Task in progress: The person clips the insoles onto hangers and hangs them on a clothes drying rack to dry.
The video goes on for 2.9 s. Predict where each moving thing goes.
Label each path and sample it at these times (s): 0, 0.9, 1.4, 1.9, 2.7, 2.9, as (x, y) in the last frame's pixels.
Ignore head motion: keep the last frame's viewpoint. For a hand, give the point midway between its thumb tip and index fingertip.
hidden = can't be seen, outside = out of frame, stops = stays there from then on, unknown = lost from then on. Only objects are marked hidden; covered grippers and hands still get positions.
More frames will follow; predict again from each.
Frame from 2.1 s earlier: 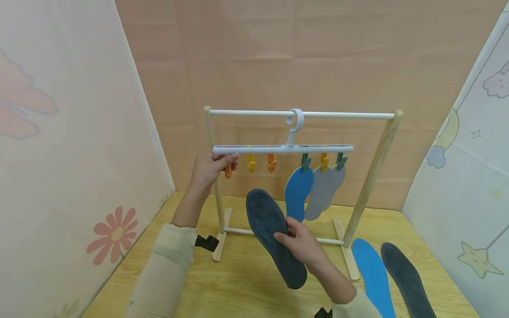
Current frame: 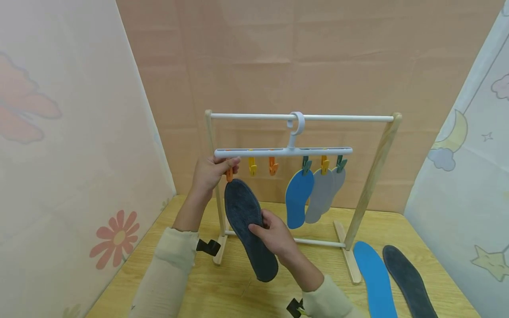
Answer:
dark gray insole: (250, 229) (242, 225) (234, 227) (234, 221) (233, 203) (233, 203)
right hand: (252, 222) (245, 218) (238, 219) (239, 218) (272, 221) (285, 220)

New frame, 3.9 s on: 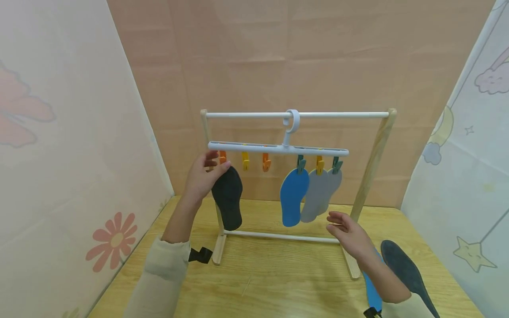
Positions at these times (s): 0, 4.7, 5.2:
left hand: (226, 157) (255, 156) (256, 156)

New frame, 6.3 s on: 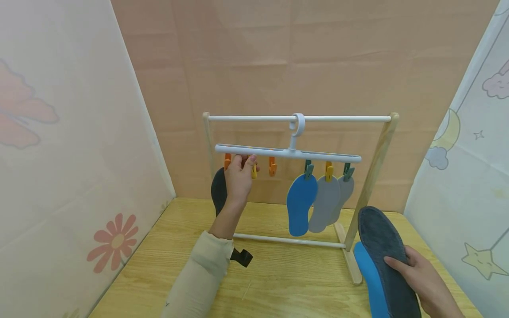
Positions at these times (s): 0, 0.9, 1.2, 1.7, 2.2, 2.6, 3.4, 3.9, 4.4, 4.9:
dark gray insole: (389, 262) (368, 255) (361, 253) (348, 249) (338, 245) (331, 244) (312, 238) (301, 235) (294, 233) (287, 231)
right hand: (394, 254) (372, 244) (366, 242) (354, 240) (343, 236) (334, 236) (316, 230) (305, 227) (299, 224) (292, 224)

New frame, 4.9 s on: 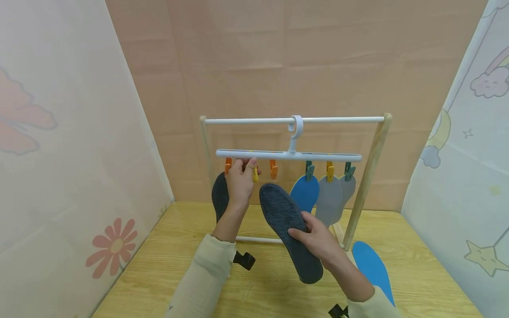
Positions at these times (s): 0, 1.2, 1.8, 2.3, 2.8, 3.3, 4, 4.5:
dark gray insole: (289, 231) (277, 224) (270, 222) (266, 213) (257, 201) stops
left hand: (258, 159) (258, 159) (258, 160) (259, 162) (255, 160) (254, 161) (252, 167) (259, 172)
right hand: (294, 224) (281, 219) (276, 220) (276, 218) (279, 220) (301, 222) (352, 239) (379, 255)

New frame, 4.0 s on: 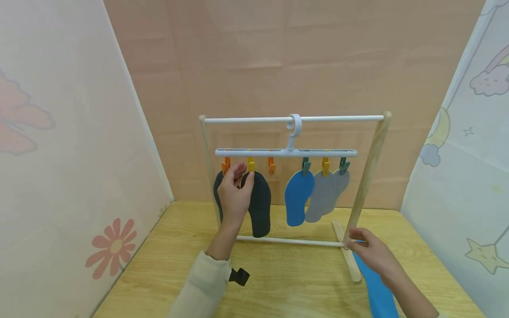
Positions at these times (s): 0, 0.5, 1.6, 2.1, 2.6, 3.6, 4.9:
blue insole: (376, 285) (376, 285) (376, 285) (378, 283) (379, 280) (382, 271) (384, 262)
left hand: (252, 169) (260, 173) (276, 159) stops
right hand: (354, 237) (380, 253) (390, 271) unknown

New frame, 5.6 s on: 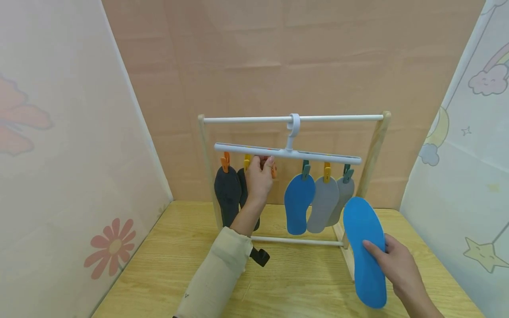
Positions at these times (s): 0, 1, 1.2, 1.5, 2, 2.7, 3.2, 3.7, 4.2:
blue insole: (366, 252) (341, 238) (333, 236) (320, 232) (306, 228) (297, 224) (292, 221) (289, 219) (286, 218)
right hand: (373, 242) (348, 231) (340, 228) (326, 226) (311, 220) (302, 216) (297, 214) (295, 213) (293, 213)

